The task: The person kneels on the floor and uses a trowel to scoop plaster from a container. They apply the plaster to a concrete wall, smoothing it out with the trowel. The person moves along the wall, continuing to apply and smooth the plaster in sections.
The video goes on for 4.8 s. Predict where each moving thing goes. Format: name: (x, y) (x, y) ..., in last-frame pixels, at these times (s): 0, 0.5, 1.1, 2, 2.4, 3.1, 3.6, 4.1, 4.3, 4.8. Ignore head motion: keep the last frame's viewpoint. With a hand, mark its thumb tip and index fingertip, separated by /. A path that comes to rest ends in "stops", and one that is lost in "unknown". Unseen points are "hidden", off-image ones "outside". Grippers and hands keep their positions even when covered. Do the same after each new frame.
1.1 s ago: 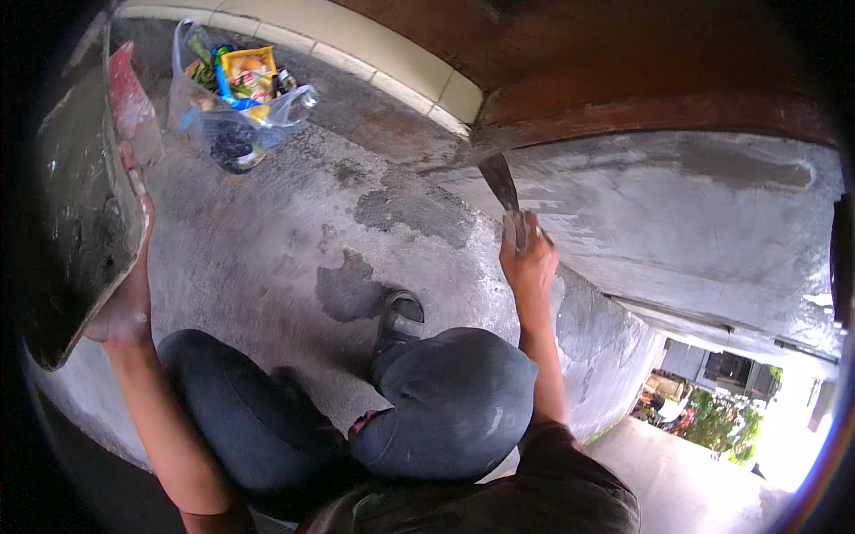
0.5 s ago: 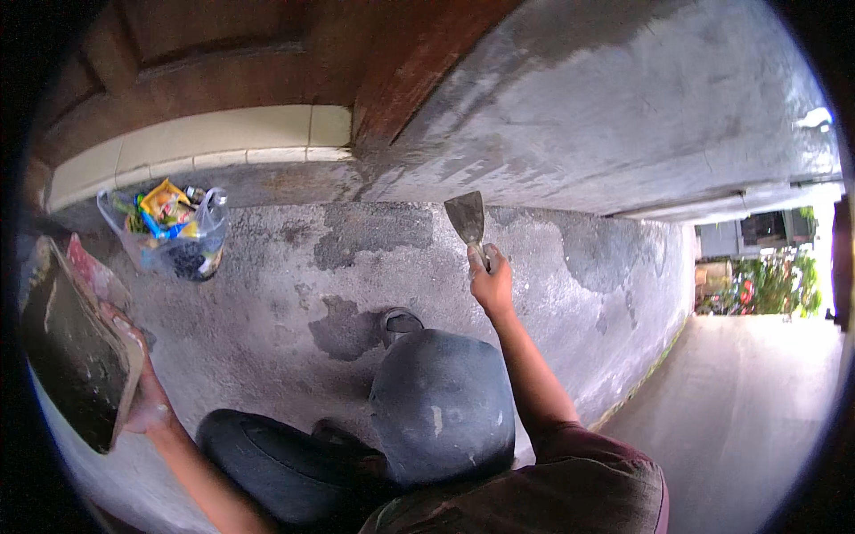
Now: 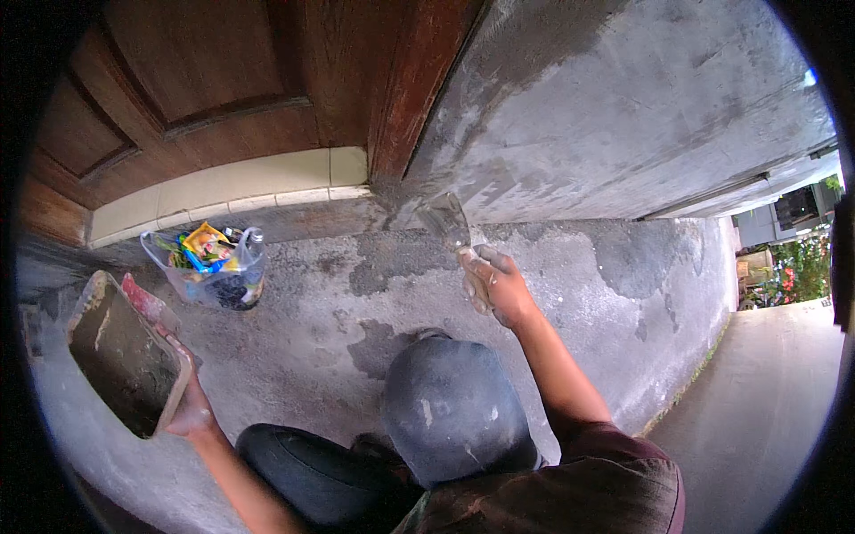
metal trowel (putty knife): (454, 231) (399, 275) (413, 280) (506, 198) (449, 217) (468, 238) (502, 288) hidden hidden hidden
rectangular plastic plaster container: (127, 355) (119, 393) (120, 408) (124, 414) (127, 395) (138, 378) (210, 418) hidden hidden hidden
left hand: (138, 389)/(142, 337) (135, 423)/(129, 371) (136, 438)/(128, 379) (135, 436)/(131, 385) (136, 425)/(129, 366) (135, 393)/(138, 344) (224, 474)/(224, 421) unknown
right hand: (468, 259)/(462, 263) (413, 288)/(411, 293) (424, 288)/(419, 297) (527, 217)/(502, 221) (472, 219)/(462, 230) (497, 249)/(481, 259) (532, 301)/(518, 318) unknown

